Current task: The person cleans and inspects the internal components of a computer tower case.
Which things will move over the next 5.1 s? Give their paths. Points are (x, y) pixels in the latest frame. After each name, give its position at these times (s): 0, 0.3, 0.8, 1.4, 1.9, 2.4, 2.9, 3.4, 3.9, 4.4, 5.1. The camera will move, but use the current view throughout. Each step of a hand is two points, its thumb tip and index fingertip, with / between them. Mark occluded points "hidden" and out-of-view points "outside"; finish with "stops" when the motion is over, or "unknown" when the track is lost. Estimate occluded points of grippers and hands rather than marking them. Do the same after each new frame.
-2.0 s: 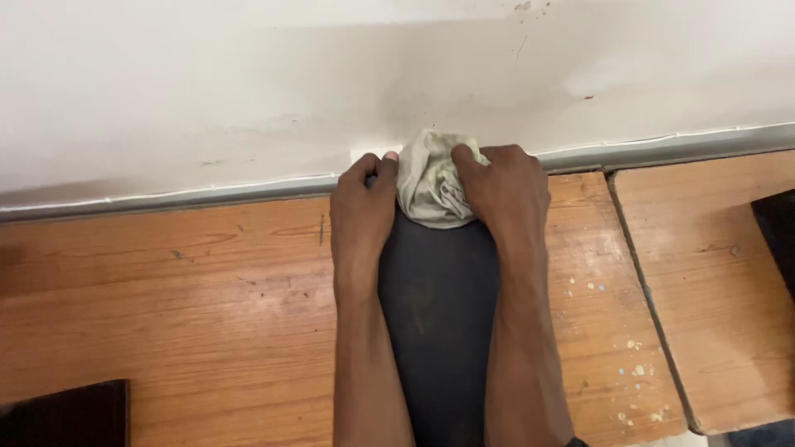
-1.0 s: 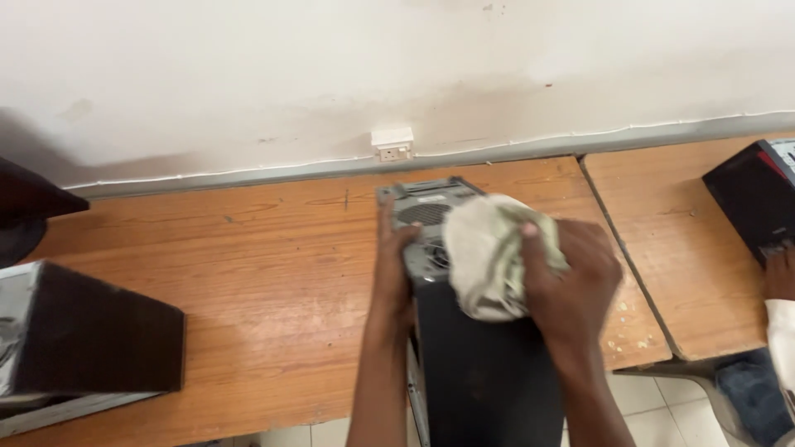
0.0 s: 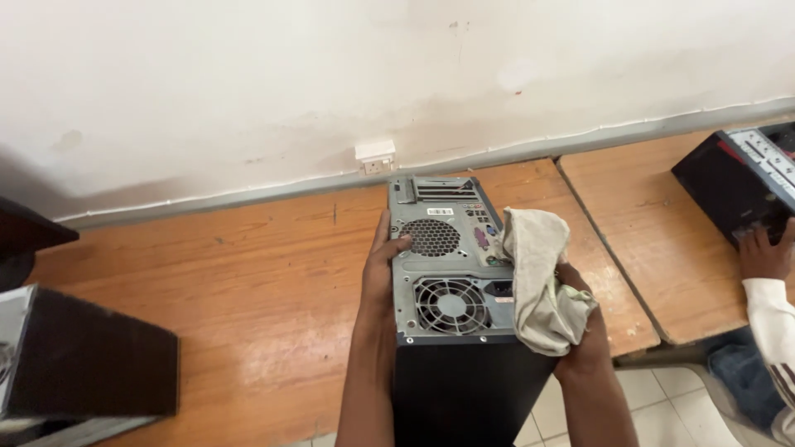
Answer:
black computer tower with grey rear panel: (457, 317) (444, 260) (438, 206) (425, 197) (432, 198) (429, 189) (443, 181) (432, 179) (452, 194) (465, 223) (456, 224)
pale greenish-white cleaning cloth: (543, 283) (530, 228) (510, 211) (447, 229) (456, 247) (428, 256) (491, 230) (370, 244) (444, 211) (535, 203) (374, 214)
left hand: (404, 241)/(391, 210) (391, 201)/(383, 167) (398, 169)/(381, 147) (387, 188)/(370, 158) (402, 186)/(379, 160) (394, 168)/(375, 153) (416, 157)/(403, 137) (420, 149)/(421, 131) (436, 153)/(440, 144) (469, 173)/(474, 170) (353, 174)/(359, 169)
right hand: (560, 269)/(539, 262) (552, 224)/(529, 212) (532, 200)/(510, 193) (463, 233)/(457, 202) (483, 249)/(461, 227) (448, 259)/(432, 244) (519, 229)/(516, 212) (373, 273)/(364, 248) (461, 221)/(456, 201) (552, 192)/(559, 182) (359, 241)/(351, 215)

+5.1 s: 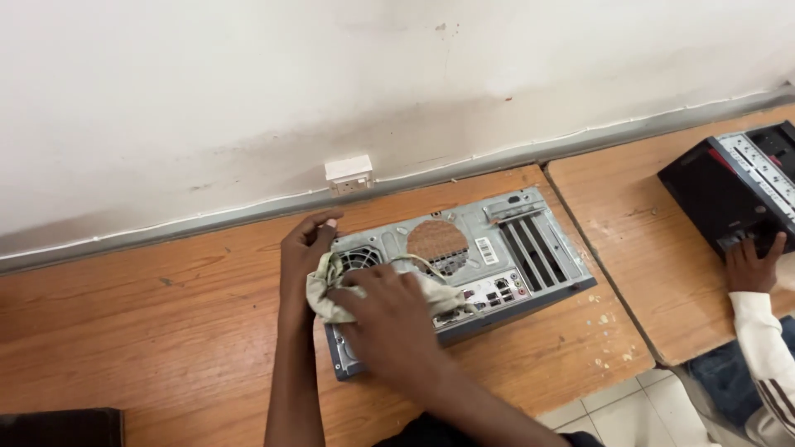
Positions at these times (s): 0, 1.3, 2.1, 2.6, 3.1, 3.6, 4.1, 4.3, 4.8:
black computer tower with grey rear panel: (453, 276) (450, 282) (457, 298) (453, 301) (442, 301) (453, 296) (448, 288) (452, 293) (448, 285)
pale greenish-white cleaning cloth: (360, 288) (345, 327) (359, 304) (342, 296) (431, 245) (369, 282) (413, 355) (405, 292) (449, 306)
left hand: (330, 224)/(337, 215) (313, 222)/(334, 223) (326, 236)/(345, 236) (293, 246)/(341, 220) (278, 253)/(336, 229) (274, 261)/(335, 233) (315, 237)/(344, 231) (337, 238)/(355, 237) (332, 235)/(349, 237)
right hand: (343, 324)/(332, 294) (351, 346)/(337, 318) (367, 321)/(353, 293) (353, 320)/(332, 298) (432, 261)/(430, 236) (368, 297)/(359, 285) (404, 357)/(400, 346) (418, 291)/(410, 273) (442, 308)/(453, 296)

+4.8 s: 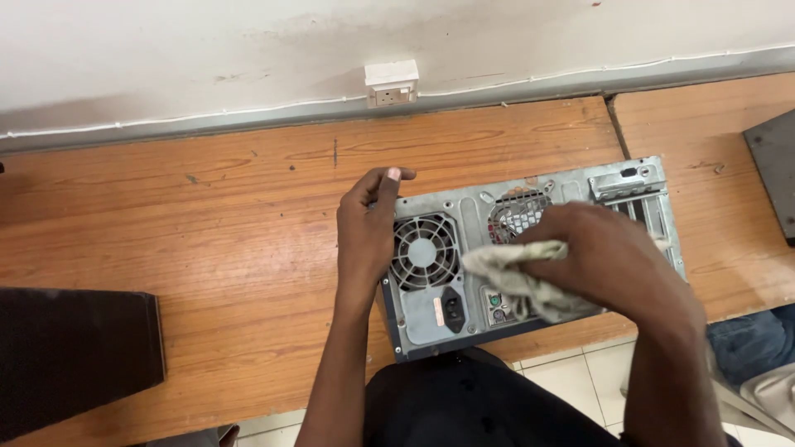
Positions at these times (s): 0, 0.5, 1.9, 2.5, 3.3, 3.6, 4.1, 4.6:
black computer tower with grey rear panel: (528, 251) (528, 246) (530, 246) (532, 240) (517, 232) (515, 233) (513, 240) (530, 247)
pale greenish-white cleaning cloth: (522, 273) (492, 275) (426, 327) (609, 317) (594, 273) (644, 225) (498, 183) (451, 211)
left hand: (396, 172)/(410, 176) (395, 167)/(410, 171) (396, 166)/(410, 168) (394, 160)/(407, 162) (384, 154)/(396, 150) (394, 165)/(387, 178) (417, 158)/(401, 187) (416, 184)/(409, 183)
right hand: (514, 275)/(526, 262) (511, 267)/(511, 251) (429, 346)/(396, 316) (612, 318)/(579, 302) (602, 272)/(603, 241) (665, 224)/(681, 205) (496, 217)/(507, 168) (438, 253)/(445, 200)

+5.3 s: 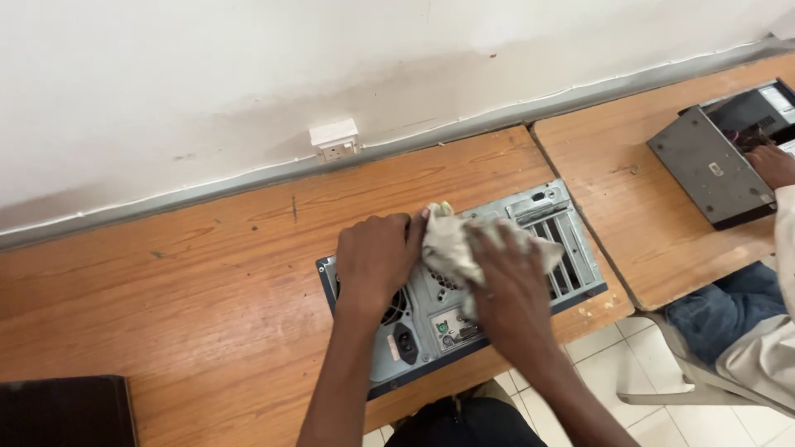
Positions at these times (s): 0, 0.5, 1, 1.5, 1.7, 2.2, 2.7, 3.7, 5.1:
black computer tower with grey rear panel: (457, 288) (473, 294) (477, 307) (481, 291) (481, 287) (481, 281) (479, 281) (475, 285) (485, 287)
pale greenish-white cleaning cloth: (457, 246) (482, 286) (532, 212) (578, 175) (564, 176) (620, 153) (553, 173) (548, 185) (547, 160)
left hand: (428, 212)/(403, 244) (485, 211)/(469, 224) (513, 228)/(488, 245) (509, 203)/(483, 230) (507, 195)/(482, 229) (502, 195)/(482, 227) (503, 192)/(482, 222) (500, 188)/(479, 223) (503, 180)/(486, 196)
right hand: (472, 276)/(465, 239) (497, 314)/(487, 277) (557, 236)/(548, 204) (594, 183)/(600, 170) (591, 186)/(590, 169) (638, 155)/(625, 159) (565, 189)/(562, 171) (584, 190)/(561, 173) (567, 170)/(563, 151)

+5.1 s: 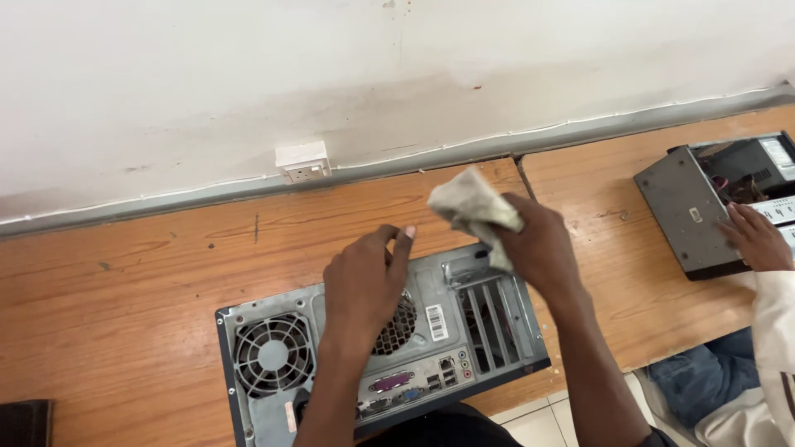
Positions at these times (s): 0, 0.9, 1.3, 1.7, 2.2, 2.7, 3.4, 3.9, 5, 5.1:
black computer tower with grey rear panel: (379, 341) (378, 335) (368, 325) (367, 319) (369, 318) (364, 316) (361, 313) (358, 305) stops
pale greenish-white cleaning cloth: (475, 209) (594, 216) (489, 308) (544, 201) (471, 233) (463, 223) (460, 268) (444, 270) (460, 304) (495, 302)
left hand: (409, 230)/(401, 241) (442, 252)/(421, 238) (428, 240)/(410, 231) (461, 264)/(449, 237) (450, 256)/(451, 234) (446, 243)/(451, 227) (405, 205)/(401, 209) (408, 203)/(393, 222) (399, 207)/(390, 210) (404, 218)/(392, 213)
right hand: (492, 223)/(492, 201) (564, 240)/(600, 217) (497, 331)/(506, 303) (551, 208)/(567, 187) (471, 259)/(478, 223) (483, 254)/(476, 221) (491, 293)/(472, 253) (471, 284)/(457, 259) (486, 338)/(473, 295) (519, 326)/(521, 290)

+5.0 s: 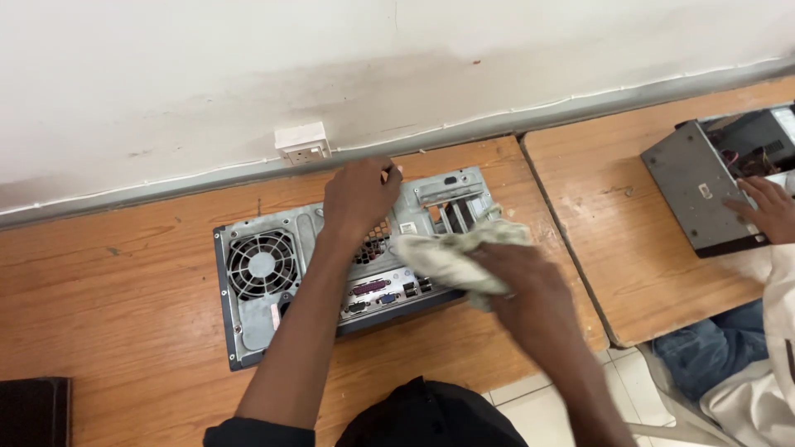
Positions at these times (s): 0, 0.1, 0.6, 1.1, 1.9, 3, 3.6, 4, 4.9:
black computer tower with grey rear panel: (363, 264) (359, 265) (385, 257) (379, 261) (371, 263) (375, 278) (370, 263) (378, 253) (369, 254)
pale greenish-white cleaning cloth: (460, 256) (493, 254) (461, 275) (508, 216) (320, 215) (367, 212) (358, 234) (308, 261) (362, 270)
left hand: (400, 171)/(393, 177) (405, 181)/(394, 180) (381, 205)/(369, 209) (344, 190)/(356, 184) (285, 132)/(313, 125) (289, 152)/(303, 162) (331, 164)/(326, 182) (346, 174)/(331, 196) (336, 173)/(325, 182)
right hand: (485, 287)/(471, 247) (516, 275)/(518, 243) (468, 316)/(462, 279) (504, 271)/(533, 233) (311, 210)/(333, 211) (331, 207)/(354, 219) (355, 283)/(354, 239) (286, 338)/(285, 291) (367, 303)/(368, 286)

